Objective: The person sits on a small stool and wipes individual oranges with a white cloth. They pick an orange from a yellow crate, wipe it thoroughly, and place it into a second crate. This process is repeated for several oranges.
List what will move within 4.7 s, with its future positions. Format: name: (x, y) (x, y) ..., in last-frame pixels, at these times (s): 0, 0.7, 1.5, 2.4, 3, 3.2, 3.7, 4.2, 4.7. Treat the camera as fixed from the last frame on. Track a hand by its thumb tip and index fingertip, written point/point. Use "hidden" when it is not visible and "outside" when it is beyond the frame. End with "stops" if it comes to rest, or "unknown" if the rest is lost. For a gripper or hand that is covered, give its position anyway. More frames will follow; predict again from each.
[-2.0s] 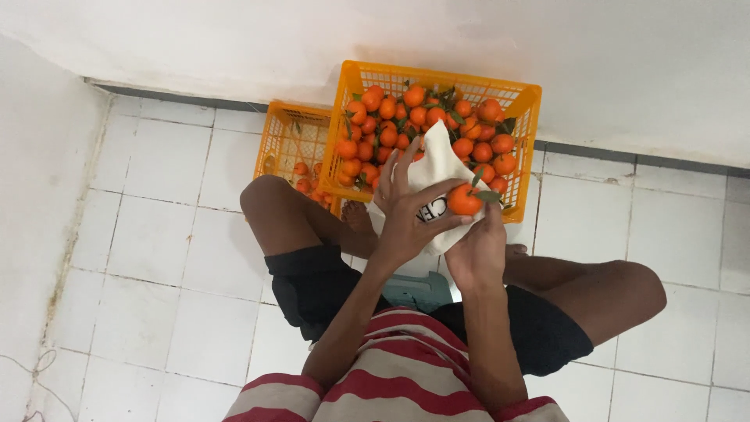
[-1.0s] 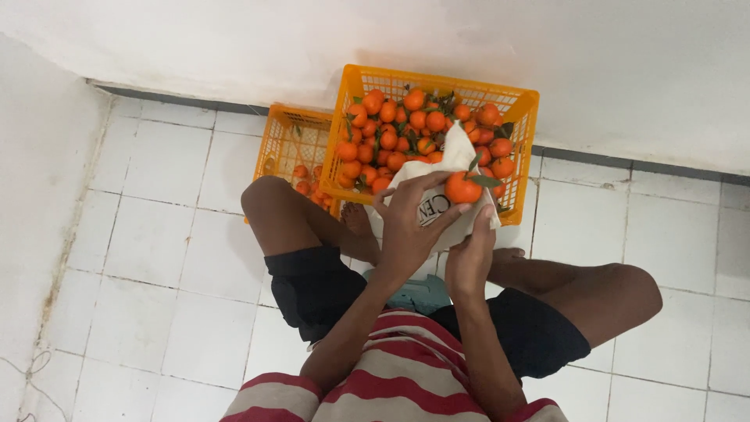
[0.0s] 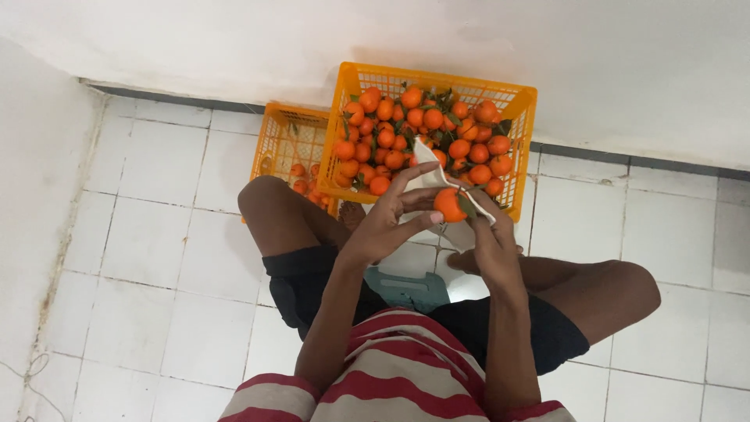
white cloth with black lettering: (448, 188) (444, 201) (440, 219) (454, 197) (446, 196) (448, 196) (447, 194) (451, 179) (444, 200)
orange with green leaves: (451, 204) (445, 187) (456, 190) (445, 178) (437, 181) (436, 184) (435, 184) (451, 192) (454, 186)
left hand: (441, 220)/(437, 161) (456, 207)/(435, 170) (458, 216)/(450, 171) (458, 198)/(434, 164) (447, 198)/(429, 165) (442, 198)/(432, 164) (441, 198)/(433, 165) (460, 213)/(447, 175) (457, 204)/(440, 169)
right hand: (468, 214)/(445, 181) (456, 225)/(468, 185) (484, 194)/(451, 177) (455, 218)/(465, 174) (458, 223)/(456, 179) (460, 223)/(452, 179) (461, 225)/(447, 184) (480, 210)/(464, 171) (484, 199)/(459, 187)

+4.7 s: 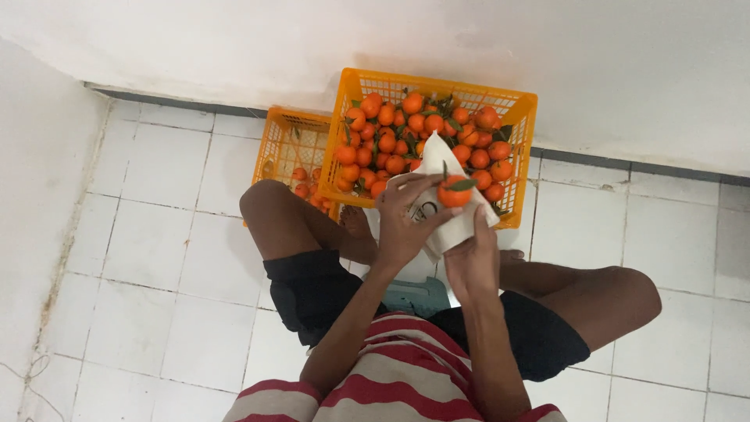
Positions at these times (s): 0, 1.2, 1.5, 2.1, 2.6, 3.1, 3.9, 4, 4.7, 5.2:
white cloth with black lettering: (445, 205) (440, 204) (447, 207) (442, 204) (443, 204) (444, 204) (447, 200) (444, 199) (443, 198) (473, 198)
orange with green leaves: (455, 191) (376, 150) (258, 136) (289, 201) (297, 187) (293, 213) hidden hidden hidden hidden
left hand: (458, 210)/(442, 175) (389, 163)/(359, 139) (269, 138)/(245, 140) (311, 194)/(301, 203) (312, 189)/(301, 186) (307, 208)/(302, 215) (317, 215)/(310, 218) (319, 211)/(312, 216) (314, 200)/(289, 198) (265, 107)/(244, 93)
right hand: (485, 205)/(460, 193) (494, 202)/(470, 189) (508, 193)/(487, 177) (488, 193)/(484, 180) (479, 195)/(474, 196) (485, 186)/(485, 179) (487, 188)/(482, 184) (480, 187)/(473, 189) (489, 186)/(487, 179) (538, 191)/(524, 177)

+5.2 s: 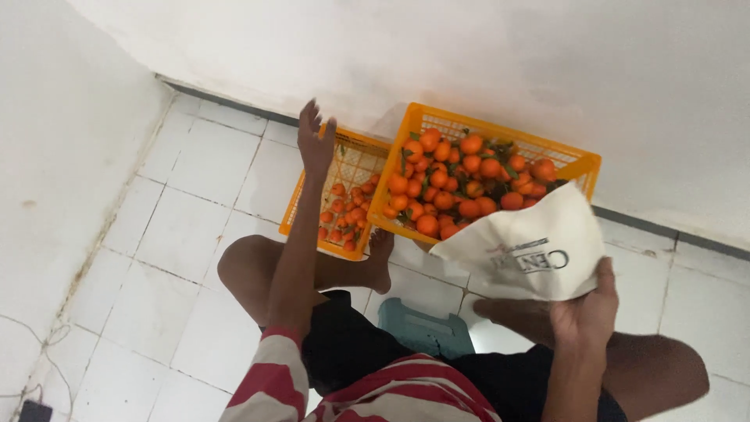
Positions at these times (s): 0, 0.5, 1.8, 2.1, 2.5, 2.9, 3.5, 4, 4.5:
white cloth with black lettering: (530, 249) (678, 286) (656, 300) (658, 301) (634, 291) (603, 275) (574, 271) (549, 261) (538, 262)
orange with a thin stem: (485, 205) (485, 205) (485, 205) (512, 196) (517, 196) (527, 217) (520, 235) (528, 247) (523, 247)
left hand: (332, 119)/(313, 100) (458, 188)/(465, 166) (522, 205)/(493, 195) (528, 205)/(498, 206) (530, 211)/(514, 190) (547, 244)/(526, 210) (532, 260)/(526, 223) (541, 271)/(534, 234) (532, 272)/(526, 237)
right hand: (605, 257)/(589, 238) outside/(734, 319) (732, 351)/(710, 308) (734, 355)/(714, 311) (691, 327)/(665, 292) (648, 307)/(621, 275) (604, 277)/(590, 267) (559, 282)/(558, 252) (551, 286)/(555, 253)

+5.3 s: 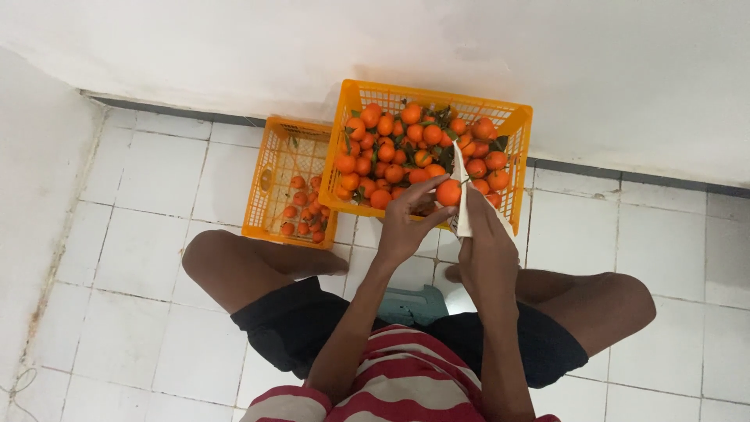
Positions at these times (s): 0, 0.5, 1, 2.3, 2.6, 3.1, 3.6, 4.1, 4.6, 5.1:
white cloth with black lettering: (466, 197) (467, 199) (463, 201) (455, 193) (453, 185) (452, 184) (440, 192) (444, 191) (441, 197) (442, 208)
orange with a thin stem: (449, 192) (451, 201) (446, 194) (452, 191) (463, 214) (458, 207) (447, 201) (441, 201) (430, 190) (438, 188)
left hand: (455, 211)/(448, 176) (459, 220)/(450, 184) (455, 214)/(444, 181) (460, 211)/(443, 178) (467, 233)/(458, 199) (461, 228)/(452, 190) (457, 221)/(448, 182) (446, 220)/(444, 184) (440, 207)/(431, 171) (444, 209)/(435, 171)
right hand: (472, 231)/(466, 189) (470, 225)/(465, 184) (466, 232)/(462, 190) (482, 209)/(462, 191) (493, 198)/(472, 186) (490, 204)/(469, 190) (458, 209)/(462, 183) (459, 219)/(451, 182) (457, 229)/(444, 188) (457, 215)/(461, 211)

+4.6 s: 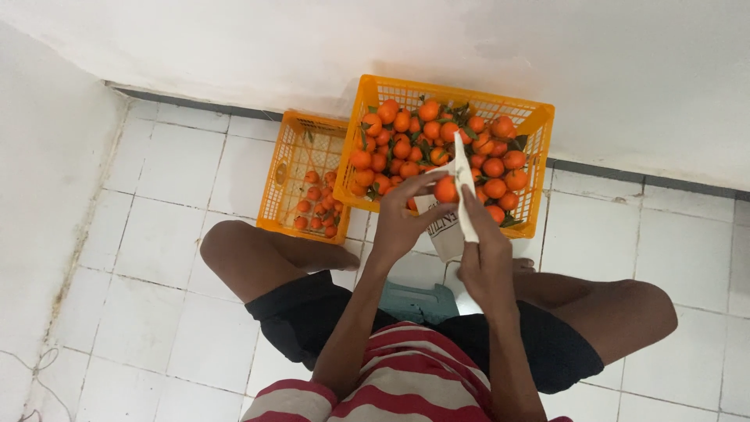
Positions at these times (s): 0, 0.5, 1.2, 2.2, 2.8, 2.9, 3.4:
white cloth with black lettering: (458, 197) (458, 208) (466, 187) (457, 185) (455, 192) (455, 195) (469, 182)
orange with a thin stem: (446, 189) (455, 188) (478, 214) (453, 200) (442, 184) (444, 189) (463, 201)
left hand: (456, 207)/(448, 170) (460, 209)/(452, 170) (479, 232)/(485, 197) (460, 216)/(457, 182) (451, 202)/(441, 169) (451, 206)/(443, 171) (469, 219)/(461, 186)
right hand: (473, 230)/(461, 187) (474, 216)/(477, 211) (503, 199)/(488, 183) (469, 217)/(466, 182) (461, 234)/(459, 187) (463, 225)/(458, 184) (479, 212)/(485, 198)

